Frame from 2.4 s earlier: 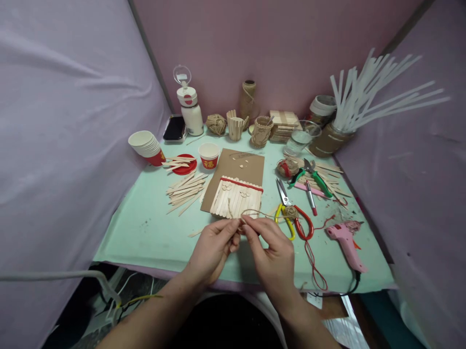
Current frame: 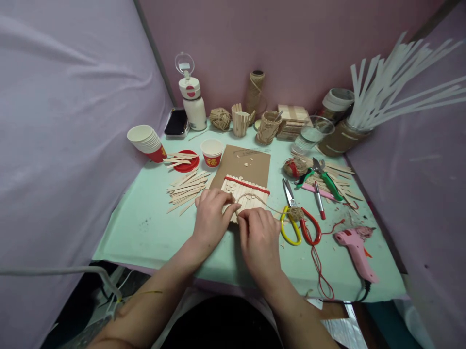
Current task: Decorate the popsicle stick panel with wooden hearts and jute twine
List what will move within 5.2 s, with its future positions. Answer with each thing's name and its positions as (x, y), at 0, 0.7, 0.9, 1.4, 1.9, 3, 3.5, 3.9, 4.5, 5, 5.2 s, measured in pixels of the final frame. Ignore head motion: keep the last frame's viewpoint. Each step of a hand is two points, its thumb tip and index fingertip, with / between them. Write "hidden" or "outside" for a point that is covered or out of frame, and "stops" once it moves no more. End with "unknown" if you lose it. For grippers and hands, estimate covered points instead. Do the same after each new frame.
left hand: (237, 202)/(234, 203) (239, 206)/(238, 200) (240, 206)/(240, 200) (243, 209)/(239, 200) stops
right hand: (242, 216)/(240, 219) (248, 216)/(245, 218) (248, 215)/(246, 219) (249, 217)/(247, 218) (250, 216)/(250, 219) (252, 218)/(252, 221) (253, 219)/(252, 217) (252, 220)/(252, 221) (249, 218)/(249, 219) (251, 215)/(255, 220) (253, 217)/(257, 221)

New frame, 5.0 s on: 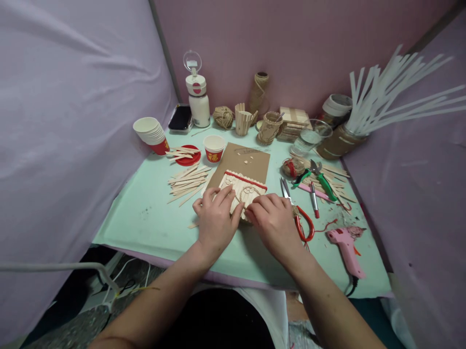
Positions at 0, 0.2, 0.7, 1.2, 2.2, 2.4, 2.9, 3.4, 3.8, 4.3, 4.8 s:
jute twine strand: (248, 188) (248, 188) (247, 189) (241, 192) (240, 193) (241, 193) (239, 192) (237, 190) (234, 192) (236, 194) (238, 198)
right hand: (248, 208)/(252, 213) (250, 210)/(253, 214) (251, 211)/(250, 211) (248, 187)/(248, 189) (248, 186)/(246, 191) (247, 186)/(246, 191) (247, 186)/(246, 191) (242, 186)/(239, 188) (237, 188)/(232, 191) (237, 189)/(231, 189) (245, 186)/(245, 189)

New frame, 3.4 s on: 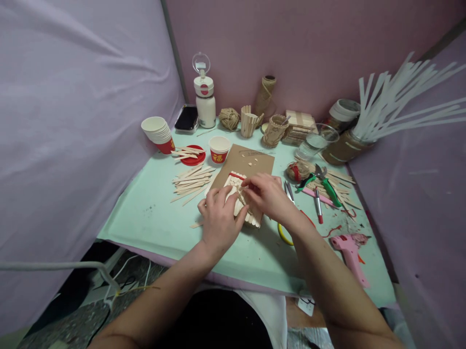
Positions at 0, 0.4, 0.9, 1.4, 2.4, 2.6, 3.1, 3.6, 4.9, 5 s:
jute twine strand: (241, 192) (238, 193) (240, 195) (242, 200) (254, 205) (268, 229) (286, 257) (284, 250) (297, 264) (299, 264)
left hand: (244, 204)/(239, 195) (244, 205)/(238, 194) (245, 204)/(242, 194) (245, 204)/(240, 195) (239, 213)/(239, 209) (251, 228)/(248, 220) (264, 241)/(265, 252) (277, 251)/(270, 246) (291, 252)/(279, 244) (291, 251)/(279, 243)
right hand: (246, 188)/(243, 189) (241, 190)/(236, 192) (241, 190)/(235, 190) (250, 188)/(249, 191) (271, 201)/(267, 203) (286, 226)/(280, 225) (303, 255)/(301, 254) (310, 242)/(301, 239) (293, 216)/(298, 217) (296, 215)/(300, 218)

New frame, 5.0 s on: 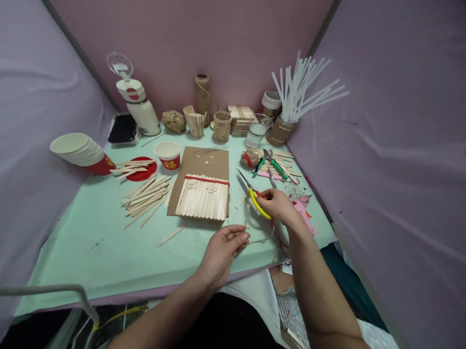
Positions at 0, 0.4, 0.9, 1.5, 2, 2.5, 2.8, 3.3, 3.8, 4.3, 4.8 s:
jute twine strand: (262, 240) (260, 234) (259, 226) (256, 233) (258, 239) (270, 237) (267, 236) (268, 234) (255, 233) (239, 239) (234, 239)
scissors with red and yellow handles: (254, 194) (280, 179) (344, 165) (366, 159) (275, 266) (281, 272) (283, 277) (307, 259) (402, 147) (246, 160) (233, 172)
left hand: (252, 232)/(245, 229) (250, 230)/(244, 227) (245, 229)/(240, 228) (241, 228)/(237, 227) (256, 225)/(251, 227) (272, 241)/(269, 244) (271, 245)/(268, 248) (268, 240)/(261, 237) (238, 243)/(235, 237) (217, 243)/(212, 233) (206, 230)/(203, 228)
right hand: (255, 199)/(259, 201) (273, 189)/(267, 184) (314, 167)/(320, 159) (341, 162)/(335, 153) (265, 283)/(271, 277) (274, 287)/(283, 290) (275, 289)/(284, 293) (290, 264)/(297, 272) (352, 161)/(368, 174) (250, 165)/(253, 160) (237, 178)/(240, 171)

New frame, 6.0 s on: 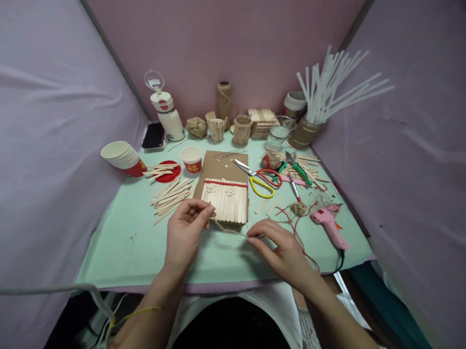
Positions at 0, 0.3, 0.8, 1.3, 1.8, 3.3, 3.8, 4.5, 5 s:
jute twine strand: (233, 232) (257, 246) (250, 234) (236, 234) (232, 236) stops
pink hot glue gun: (328, 224) (326, 218) (332, 218) (265, 205) (233, 204) stops
left hand: (214, 208)/(207, 209) (227, 229)/(221, 225) (223, 230)/(215, 225) (218, 229)/(212, 216) (219, 231)/(213, 214) stops
right hand: (252, 235)/(249, 237) (316, 222)/(322, 218) (328, 219)/(335, 220) (268, 220)/(259, 218) (239, 215)/(237, 221) (237, 214)/(232, 210) (237, 215)/(233, 214) stops

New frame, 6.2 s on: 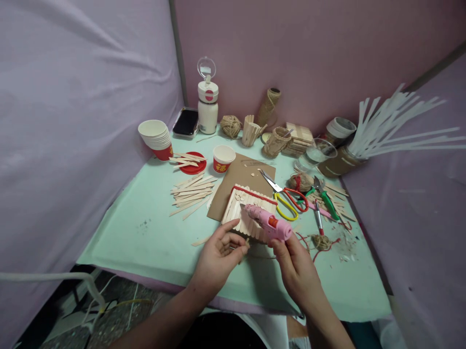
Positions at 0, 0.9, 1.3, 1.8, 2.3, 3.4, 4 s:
jute twine strand: (261, 257) (262, 257) (261, 257) (262, 257) (267, 259) (249, 222) (246, 204)
pink hot glue gun: (270, 222) (269, 222) (269, 222) (269, 221) (292, 233) (357, 270) (357, 270)
left hand: (250, 246)/(239, 222) (250, 246)/(240, 221) (250, 245)/(240, 222) (250, 245)/(240, 221) (251, 248)/(242, 226) (249, 212)/(238, 200) (231, 201)/(229, 193)
right hand: (273, 237)/(266, 235) (272, 236)/(264, 232) (271, 236)/(264, 234) (272, 236)/(266, 234) (294, 252)/(283, 249) (252, 228)/(246, 224) (252, 210)/(246, 209)

